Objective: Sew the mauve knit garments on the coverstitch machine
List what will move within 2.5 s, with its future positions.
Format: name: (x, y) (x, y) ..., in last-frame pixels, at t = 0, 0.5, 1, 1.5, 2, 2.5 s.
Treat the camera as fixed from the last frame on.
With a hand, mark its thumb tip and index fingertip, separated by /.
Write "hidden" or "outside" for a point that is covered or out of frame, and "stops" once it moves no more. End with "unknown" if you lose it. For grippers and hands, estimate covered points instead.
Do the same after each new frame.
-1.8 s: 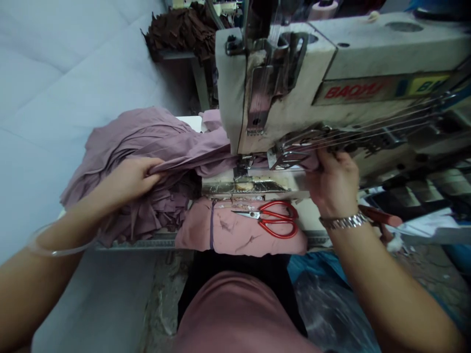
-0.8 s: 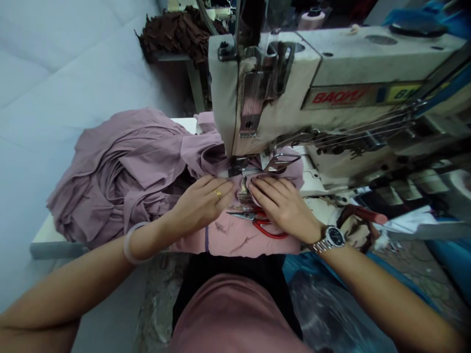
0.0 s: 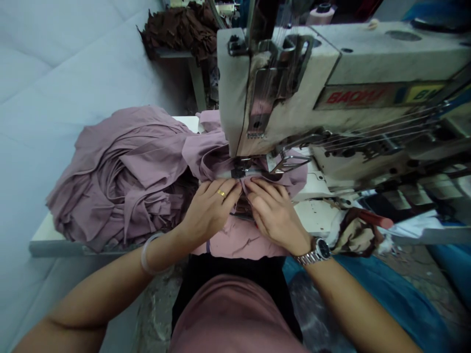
left hand: (232, 200)/(241, 186) (231, 200)/(242, 184) (227, 196)/(241, 183) (230, 195)/(239, 183) (238, 198)/(241, 186) (239, 191)/(238, 180)
right hand: (252, 206)/(246, 199) (252, 205)/(245, 196) (249, 201)/(243, 184) (246, 196)/(241, 180) (247, 192)/(241, 183) (246, 183)/(241, 179)

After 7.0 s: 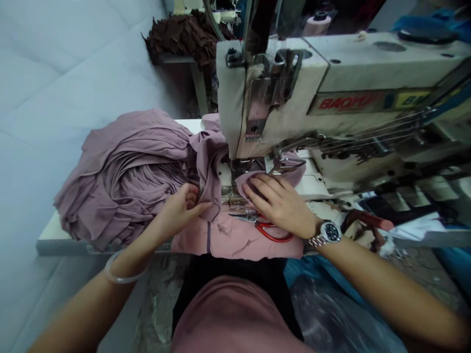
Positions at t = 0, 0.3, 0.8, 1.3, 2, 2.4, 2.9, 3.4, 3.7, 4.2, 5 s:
mauve knit garment: (209, 162) (201, 155) (209, 158) stops
left hand: (212, 204)/(199, 197) (161, 169)/(154, 170) (223, 199)/(235, 192) (238, 206)/(244, 189) (232, 203)/(240, 189) (230, 200)/(240, 185) (230, 199)/(240, 182) (236, 205)/(241, 183) stops
right hand: (255, 202)/(245, 188) (251, 205)/(240, 190) (267, 203)/(254, 186) (259, 205)/(250, 189) (256, 201)/(248, 184) (250, 203)/(242, 186) (251, 202)/(243, 187) (250, 214)/(245, 204) (249, 215)/(244, 207) (253, 215)/(246, 211) (250, 202)/(243, 188)

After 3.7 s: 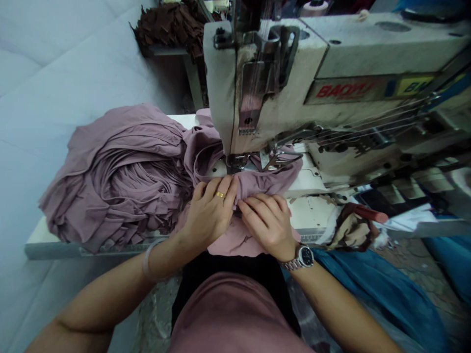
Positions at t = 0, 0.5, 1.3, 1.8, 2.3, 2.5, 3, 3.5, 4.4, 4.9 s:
left hand: (231, 201)/(237, 179) (230, 201)/(237, 179) (229, 200)/(236, 179) (230, 202)/(236, 179) (233, 203)/(236, 179) (234, 204)/(236, 179) (226, 201)/(234, 180) (224, 198)/(234, 182) stops
right hand: (245, 212)/(240, 204) (249, 213)/(242, 208) (246, 199)/(239, 185) (245, 211)/(240, 204) (245, 213)/(239, 205) (244, 214)/(238, 204) (245, 199)/(238, 182) stops

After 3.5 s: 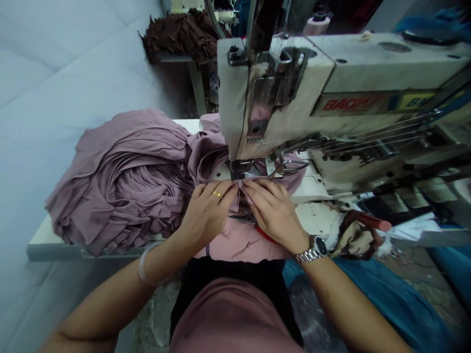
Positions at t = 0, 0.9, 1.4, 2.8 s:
left hand: (228, 202)/(238, 186) (225, 203)/(239, 185) (226, 203)/(238, 185) (236, 196)/(238, 187)

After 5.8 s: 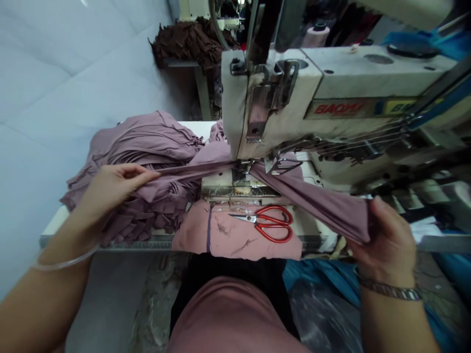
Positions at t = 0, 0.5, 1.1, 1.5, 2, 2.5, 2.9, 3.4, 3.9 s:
left hand: (159, 172)/(153, 177) (229, 197)/(240, 190) (221, 202)/(233, 191) (230, 200)/(240, 187) (232, 201)/(241, 187) (230, 201)/(241, 187) (231, 199)/(241, 185) (233, 195)/(240, 184) (236, 197)/(240, 191)
right hand: (364, 199)/(360, 202) (267, 199)/(254, 184) (257, 204)/(248, 189) (252, 203)/(246, 186) (249, 205)/(243, 192) (249, 206)/(244, 194) (247, 205)/(243, 187) (245, 198)/(241, 181) (246, 197)/(239, 188)

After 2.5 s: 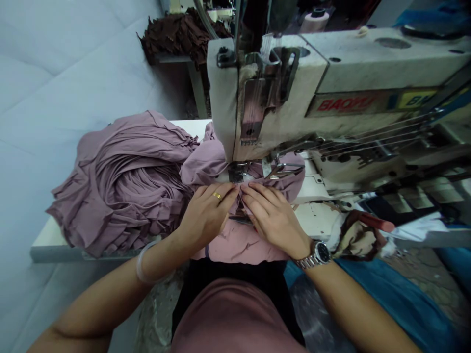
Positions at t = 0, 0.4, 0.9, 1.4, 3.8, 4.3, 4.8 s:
mauve knit garment: hidden hidden hidden hidden (209, 137) (206, 155) (206, 159)
left hand: (227, 205)/(239, 190) (228, 204)/(239, 188) (230, 199)/(237, 187) (233, 202)/(237, 194) (201, 109)/(200, 109) (163, 159)/(166, 158) (196, 182)/(190, 169)
right hand: (247, 210)/(241, 197) (245, 209)/(241, 190) (242, 201)/(238, 184) (244, 201)/(236, 191) unknown

